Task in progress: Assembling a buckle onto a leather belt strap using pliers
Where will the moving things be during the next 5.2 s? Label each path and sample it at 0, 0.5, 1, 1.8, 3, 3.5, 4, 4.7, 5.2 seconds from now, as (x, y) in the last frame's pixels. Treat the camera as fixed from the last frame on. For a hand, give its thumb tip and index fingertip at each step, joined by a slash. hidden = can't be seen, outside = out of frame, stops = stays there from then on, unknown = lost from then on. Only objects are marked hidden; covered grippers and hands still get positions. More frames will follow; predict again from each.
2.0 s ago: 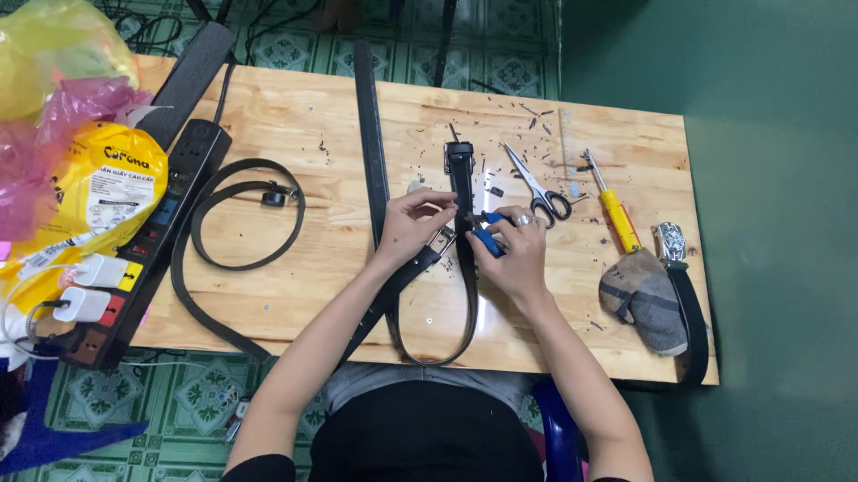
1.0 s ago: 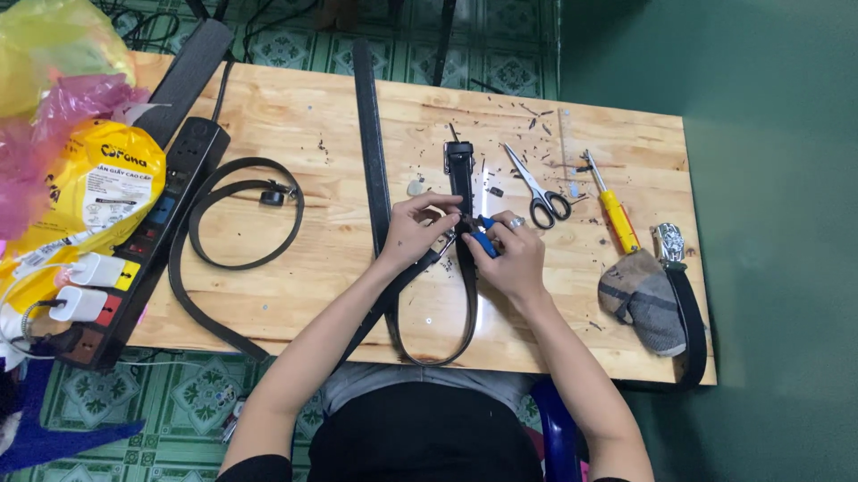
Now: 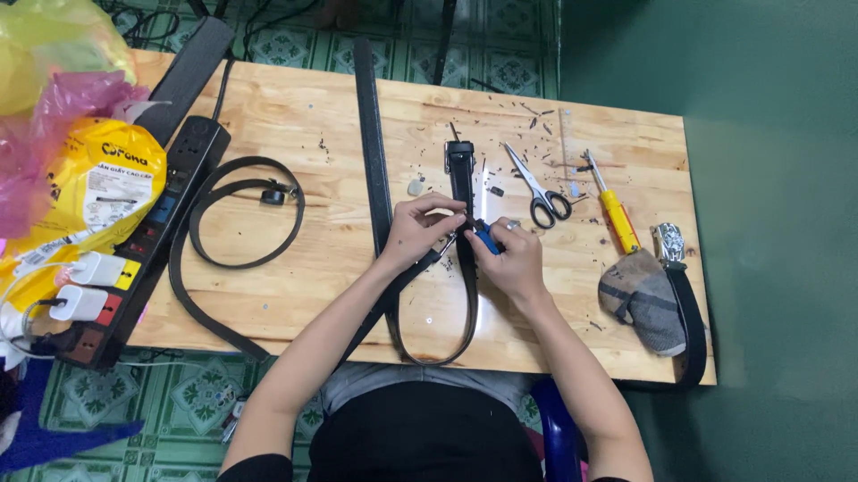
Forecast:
left hand: (464, 219)/(464, 202) (459, 215)/(460, 199) (452, 203)/(455, 194) (457, 213)/(456, 204) (458, 211)/(463, 199) (455, 215)/(457, 192) (456, 216)/(455, 185) (455, 212)/(453, 182) (455, 216)/(457, 189)

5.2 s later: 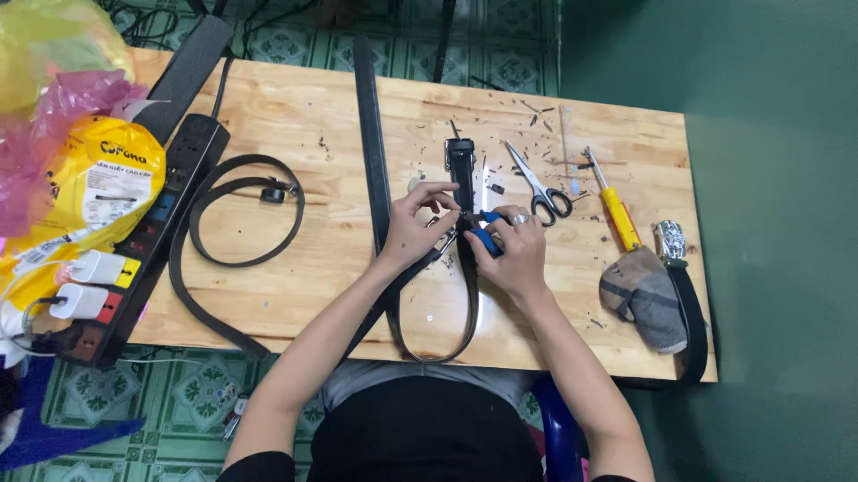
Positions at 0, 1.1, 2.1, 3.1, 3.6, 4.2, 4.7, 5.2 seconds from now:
blue-handled pliers: (484, 229) (482, 235) (490, 224) (489, 231) (484, 235) (485, 248) stops
left hand: (456, 216)/(457, 188) (460, 220)/(460, 191) (445, 201)/(437, 181) (457, 211)/(449, 182) (458, 214)/(459, 185) (461, 218)/(465, 187) (463, 225)/(468, 192) (464, 228)/(471, 193)
right hand: (467, 234)/(489, 241) (470, 233)/(494, 243) (476, 227)/(492, 226) (471, 232)/(487, 236) (476, 238)/(479, 253) (482, 243)/(487, 261) stops

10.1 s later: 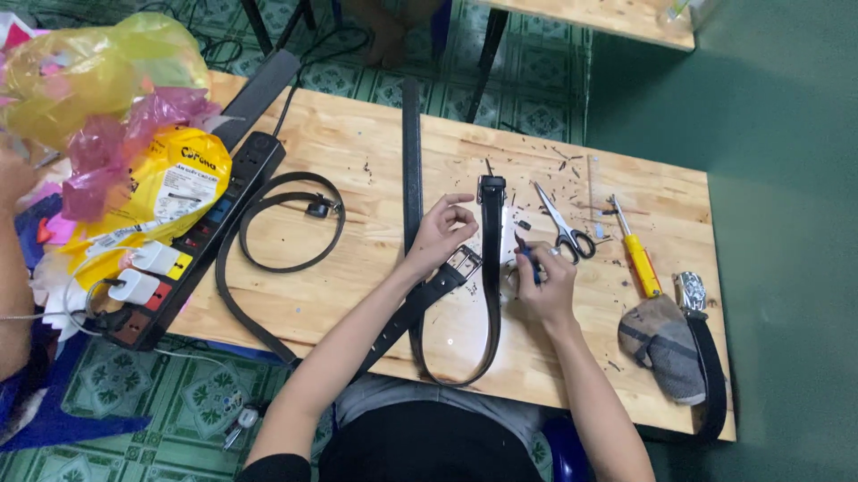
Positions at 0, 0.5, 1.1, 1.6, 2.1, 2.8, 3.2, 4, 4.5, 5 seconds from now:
left hand: (476, 224)/(471, 197) (476, 224)/(475, 199) (473, 234)/(474, 205) (466, 235)/(477, 212) (465, 240)/(480, 222) (466, 239)/(475, 220) (464, 240)/(476, 225) (470, 233)/(472, 215) (470, 228)/(475, 217) (462, 230)/(474, 223)

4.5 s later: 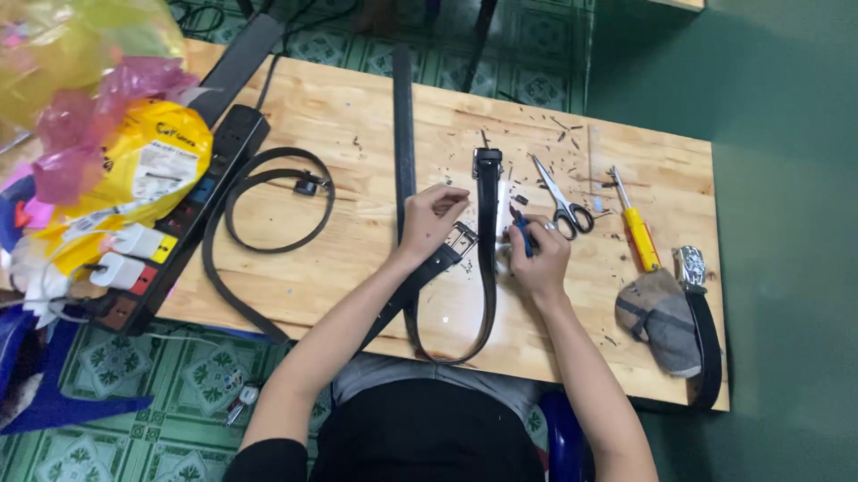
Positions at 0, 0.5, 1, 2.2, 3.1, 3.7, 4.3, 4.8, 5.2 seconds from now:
blue-handled pliers: (523, 232) (527, 227) (529, 227) (529, 227) (518, 234) (510, 245) stops
left hand: (465, 204)/(470, 192) (457, 206)/(469, 199) (466, 216)/(464, 210) (468, 212)/(460, 210) (480, 211)/(479, 198) (479, 212)/(484, 201) (484, 220)/(488, 206) (488, 227)/(493, 214) (488, 229)/(495, 213)
right hand: (511, 223)/(521, 240) (516, 224)/(524, 241) (514, 224)/(524, 241) (515, 223)/(524, 240) (503, 234)/(519, 245) (496, 246)/(507, 252) (497, 246)/(502, 256) stops

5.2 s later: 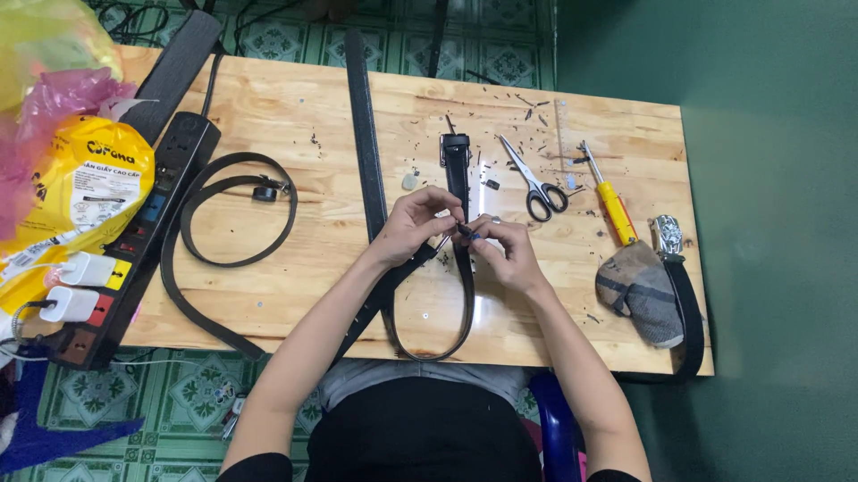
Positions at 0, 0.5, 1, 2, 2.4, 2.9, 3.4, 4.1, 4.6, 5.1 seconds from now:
left hand: (455, 222)/(461, 205) (452, 211)/(461, 202) (435, 198)/(449, 184) (442, 194)/(438, 186) (449, 206)/(446, 191) (453, 210)/(451, 198) (458, 214)/(458, 200) (457, 217)/(461, 199) (458, 222)/(463, 216) (459, 224)/(462, 219)

